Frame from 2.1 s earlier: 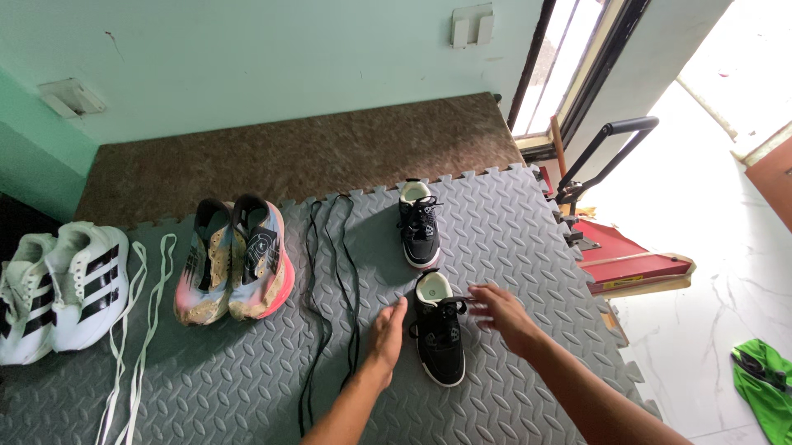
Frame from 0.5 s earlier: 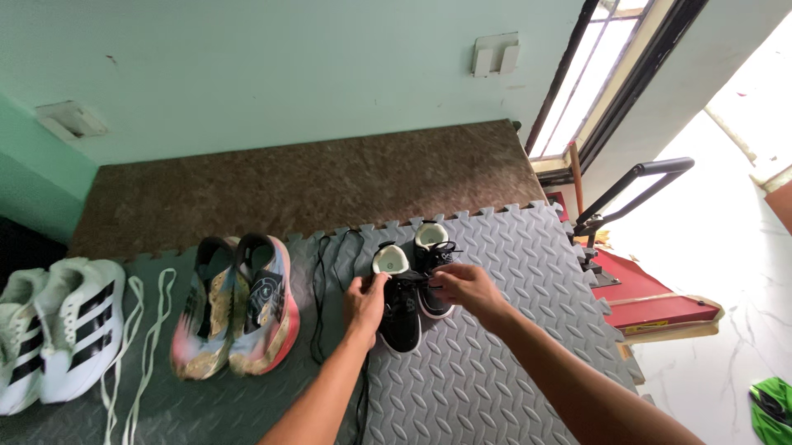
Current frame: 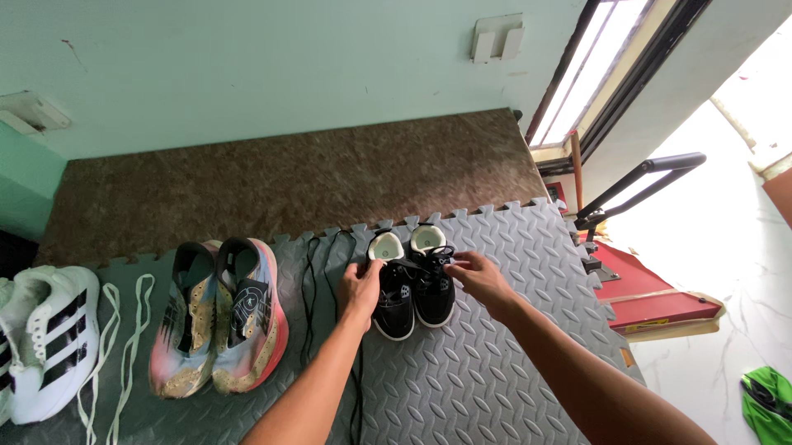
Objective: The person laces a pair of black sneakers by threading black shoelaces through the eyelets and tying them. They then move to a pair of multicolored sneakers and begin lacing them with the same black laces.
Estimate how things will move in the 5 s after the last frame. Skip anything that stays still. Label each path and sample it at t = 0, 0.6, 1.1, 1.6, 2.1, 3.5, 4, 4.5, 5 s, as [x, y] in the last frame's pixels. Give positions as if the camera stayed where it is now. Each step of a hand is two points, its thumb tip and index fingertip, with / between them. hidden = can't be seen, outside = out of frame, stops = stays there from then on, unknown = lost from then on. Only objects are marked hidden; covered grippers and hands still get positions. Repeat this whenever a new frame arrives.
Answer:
black sneaker: [391, 290] [396, 279] [432, 284] [488, 282] [502, 279] [447, 323] stops
black sneaker: [432, 279] [434, 276] [470, 278] [525, 276] [545, 272] outside stops
left hand: [379, 261]/[369, 270] [386, 252]/[376, 265] [419, 256]/[414, 277] [463, 257]/[452, 278] [469, 256]/[459, 274] [439, 297]/[407, 266] [391, 327]/[360, 291] [377, 329]/[349, 293] [368, 334]/[339, 298]
right hand: [449, 266]/[451, 257] [442, 267]/[447, 258] [468, 267]/[471, 262] [510, 265]/[509, 262] [517, 265]/[516, 263] [478, 307]/[515, 260] [430, 343]/[464, 291] [419, 344]/[453, 296] [409, 354]/[444, 307]

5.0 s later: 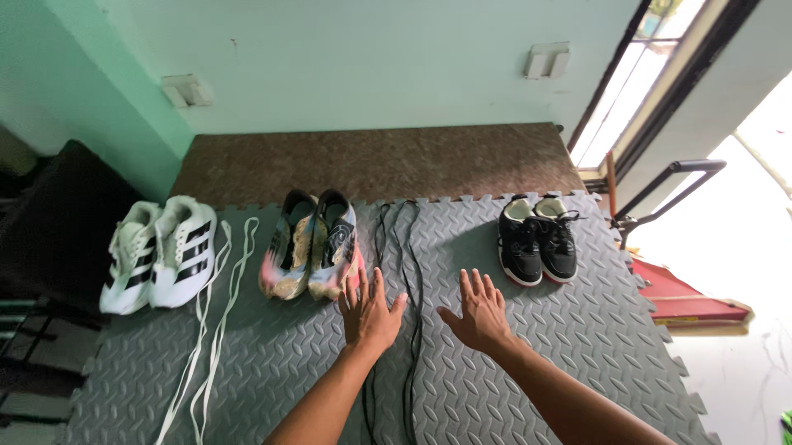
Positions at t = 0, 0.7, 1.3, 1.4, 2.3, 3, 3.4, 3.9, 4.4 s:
multicolored sneaker: [334, 245] [334, 245] [334, 245] [334, 245] [334, 245] [334, 245] [314, 259] [333, 246] [346, 277]
left hand: [404, 296]/[374, 268] [393, 302]/[363, 275] [388, 305]/[362, 279] [386, 305]/[361, 280] [368, 319]/[357, 296] [363, 314]/[369, 295] [369, 310]/[364, 281] [375, 291]/[348, 267] [369, 321]/[350, 287]
right hand: [440, 312]/[467, 270] [437, 318]/[461, 278] [423, 319]/[444, 282] [423, 321]/[442, 285] [421, 312]/[429, 293] [430, 354]/[418, 346] [390, 285]/[396, 279] [384, 282]/[396, 261] [394, 317]/[401, 288]

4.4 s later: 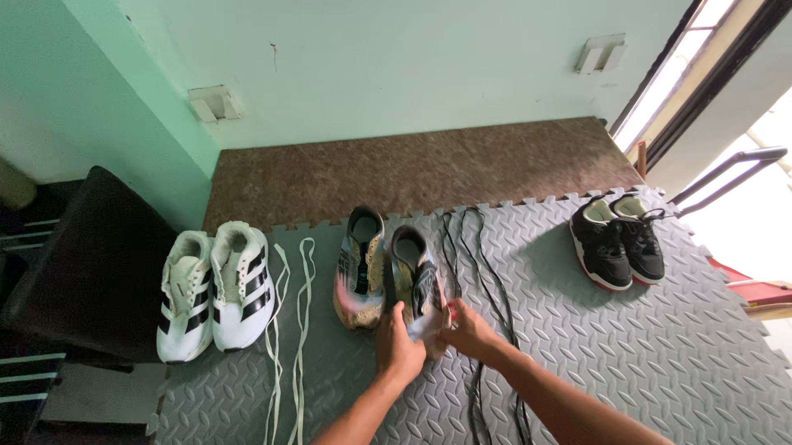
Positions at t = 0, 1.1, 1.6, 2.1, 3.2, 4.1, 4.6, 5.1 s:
multicolored sneaker: [420, 289] [433, 348] [442, 355] stops
black shoelace: [478, 368] [478, 368] [478, 368] [478, 368] [478, 368] [478, 368] [497, 378] [494, 343]
left hand: [418, 337]/[400, 301] [420, 336]/[405, 316] [423, 342]/[415, 326] [413, 332]/[410, 306] [426, 338]/[410, 318] [431, 325]/[424, 315] [444, 331]/[443, 327] [466, 324]/[462, 312]
right hand: [441, 336]/[448, 306] [446, 343]/[451, 336] [454, 347]/[459, 340] [465, 322]/[458, 309] [427, 324]/[432, 315] [484, 367]/[476, 364] [494, 401]/[478, 385] [482, 332]/[482, 327]

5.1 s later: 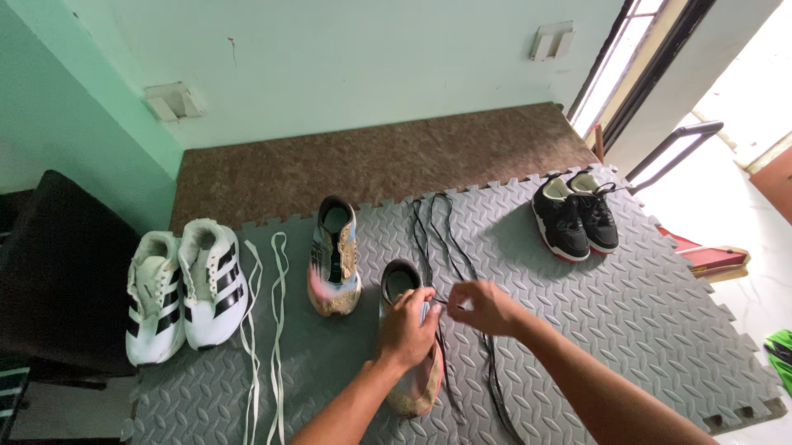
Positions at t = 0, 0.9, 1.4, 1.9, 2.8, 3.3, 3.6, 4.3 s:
black shoelace: [442, 304] [433, 277] [439, 302] [440, 300] [444, 316] [430, 306] [427, 312] [426, 316]
left hand: [436, 306]/[432, 295] [405, 266]/[423, 283] [411, 273]/[423, 297] [411, 286]/[425, 307] [424, 302]/[424, 313] [416, 299]/[424, 318] [419, 308]/[418, 324] [415, 313]/[416, 327]
right hand: [452, 314]/[452, 308] [428, 286]/[428, 286] [428, 288]/[416, 259] [436, 283]/[436, 283] [443, 295]/[428, 286] [423, 317]/[421, 301] [431, 316]/[431, 312] [429, 323]/[425, 320]

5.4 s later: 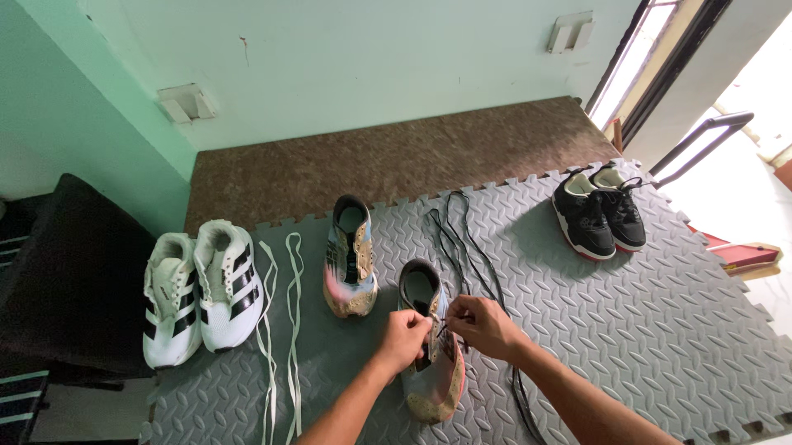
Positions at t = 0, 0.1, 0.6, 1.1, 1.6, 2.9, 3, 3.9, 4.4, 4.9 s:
black shoelace: [448, 321] [452, 321] [465, 310] [468, 312] [469, 315] [469, 316] [468, 316] [467, 317] [468, 311] [468, 310]
left hand: [430, 320]/[430, 331] [429, 327]/[425, 338] [428, 350]/[426, 348] [428, 351]/[423, 358] [429, 352]/[426, 357] [434, 348]/[429, 350] [434, 348]/[429, 349] [423, 351]/[427, 344] [427, 349]/[426, 346] [423, 350]/[421, 345]
right hand: [452, 325]/[455, 322] [458, 323]/[462, 320] [456, 340]/[458, 337] [449, 355]/[452, 349] [447, 356]/[449, 349] [441, 356]/[444, 349] [440, 355]/[446, 350] [438, 356]/[440, 350] [436, 343]/[442, 341] [436, 347]/[450, 343]

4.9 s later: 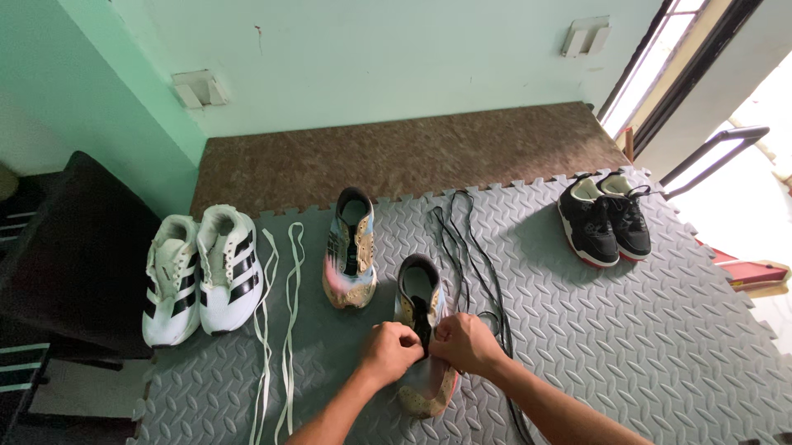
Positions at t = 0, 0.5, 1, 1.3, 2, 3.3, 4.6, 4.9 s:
left hand: [421, 347]/[419, 343] [395, 331]/[391, 331] [403, 324]/[401, 325] [410, 325]/[407, 324] [420, 354]/[420, 333] [409, 357]/[405, 359] [401, 358]/[401, 360] [402, 357]/[402, 357]
right hand: [434, 346]/[448, 343] [444, 341]/[454, 345] [435, 337]/[451, 336] [419, 333]/[417, 324] [414, 320]/[409, 316] [420, 344]/[413, 339] [419, 357]/[415, 351] [420, 352]/[414, 347]

